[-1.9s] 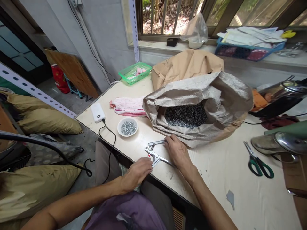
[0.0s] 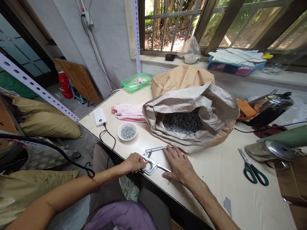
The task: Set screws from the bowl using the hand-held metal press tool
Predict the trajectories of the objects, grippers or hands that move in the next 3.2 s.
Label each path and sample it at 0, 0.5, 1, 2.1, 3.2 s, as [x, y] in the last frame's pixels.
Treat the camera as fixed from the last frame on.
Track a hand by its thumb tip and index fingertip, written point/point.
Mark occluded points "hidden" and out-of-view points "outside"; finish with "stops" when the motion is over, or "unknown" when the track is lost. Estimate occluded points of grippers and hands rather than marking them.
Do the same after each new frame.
left hand: [144, 166]/[144, 168] [144, 166]/[143, 168] [153, 171]/[156, 157] [143, 157]/[139, 158] [140, 151]/[140, 151]
right hand: [164, 171]/[163, 148] [163, 169]/[163, 149] [164, 168]/[163, 158] [165, 178]/[166, 163] unknown

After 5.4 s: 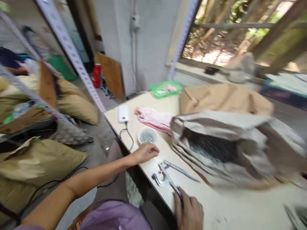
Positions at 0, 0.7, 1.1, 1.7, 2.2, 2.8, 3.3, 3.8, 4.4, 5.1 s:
metal hand press pliers: [168, 177] [168, 180] [169, 180] [168, 183] [168, 183] [169, 182] [168, 183] [167, 182] [166, 183] [166, 179]
left hand: [158, 154]/[160, 154] [159, 175]/[156, 175] [157, 175]/[153, 177] [155, 180]/[154, 181] [157, 199]/[161, 199] [157, 177]/[153, 178] [155, 180]/[151, 180] [157, 181]/[152, 181] [156, 181]/[152, 181] [169, 190]/[167, 181]
right hand: [176, 198]/[178, 188] [180, 197]/[177, 188] [182, 197]/[177, 188] [182, 197]/[177, 192] [187, 173]/[180, 173] [178, 195]/[178, 185] [182, 199]/[176, 186] [180, 199]/[175, 186] [174, 193]/[181, 168] [180, 195]/[179, 182]

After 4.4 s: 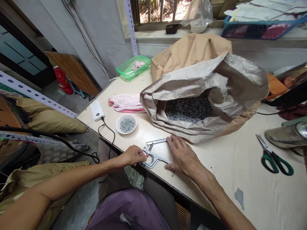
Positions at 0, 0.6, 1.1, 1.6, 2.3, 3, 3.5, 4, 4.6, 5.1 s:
metal hand press pliers: [156, 157] [154, 153] [159, 151] [164, 149] [154, 154] [155, 153] [155, 153] [155, 152] [153, 153] [153, 154]
left hand: [146, 159]/[143, 161] [159, 161]/[156, 155] unknown
right hand: [166, 161]/[166, 138] [170, 161]/[166, 151] unknown

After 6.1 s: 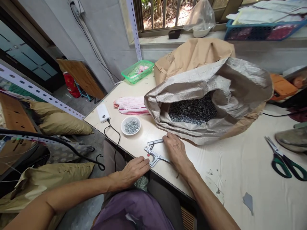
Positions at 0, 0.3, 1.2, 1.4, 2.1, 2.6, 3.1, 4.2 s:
metal hand press pliers: [157, 155] [157, 155] [157, 155] [157, 155] [160, 156] [164, 156] [165, 155] [156, 154]
left hand: [145, 168]/[149, 169] [146, 157]/[146, 161] [146, 158]/[143, 161] [146, 158]/[142, 161] [160, 163]/[160, 149] [167, 161]/[164, 153] [167, 159]/[164, 154] [144, 152]/[142, 154]
right hand: [168, 141]/[163, 143] [165, 146]/[164, 143] [165, 161]/[166, 146] [166, 161]/[167, 137] [169, 161]/[169, 149] [173, 159]/[171, 153] [173, 156]/[171, 156] [170, 163]/[167, 158]

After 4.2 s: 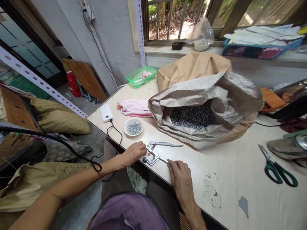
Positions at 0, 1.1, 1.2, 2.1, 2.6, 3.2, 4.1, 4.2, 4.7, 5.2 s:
left hand: [145, 152]/[143, 155] [134, 126]/[135, 127] [135, 125]/[136, 126] [149, 162]/[148, 164] [148, 154]/[146, 154] [147, 156]/[145, 157] [147, 160]/[147, 161] [149, 165]/[151, 166] [148, 160]/[150, 161] [144, 157]/[145, 159]
right hand: [170, 165]/[167, 160] [170, 165]/[168, 159] [171, 164]/[168, 159] [148, 163]/[148, 159] [158, 163]/[161, 148] [168, 164]/[166, 156] [170, 142]/[166, 141] [171, 142]/[166, 141] [169, 142]/[166, 136] [168, 147]/[165, 139]

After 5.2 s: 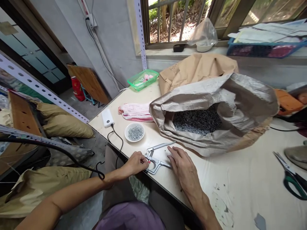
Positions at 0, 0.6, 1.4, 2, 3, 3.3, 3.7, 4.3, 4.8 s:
metal hand press pliers: [158, 162] [157, 163] [157, 163] [158, 165] [166, 164] [166, 163] [156, 164] [155, 163] [162, 164]
left hand: [146, 165]/[146, 167] [145, 165]/[145, 168] [145, 165]/[145, 168] [145, 165]/[145, 168] [167, 169]/[165, 163] [168, 169]/[166, 160] [146, 155]/[142, 159] [144, 164]/[143, 165] [141, 169]/[137, 172]
right hand: [171, 155]/[167, 147] [170, 147]/[165, 145] [163, 156]/[166, 144] [166, 170]/[169, 148] [175, 166]/[174, 168] [173, 166]/[174, 162] [173, 176]/[173, 163] [170, 170]/[168, 172] [176, 170]/[174, 166]

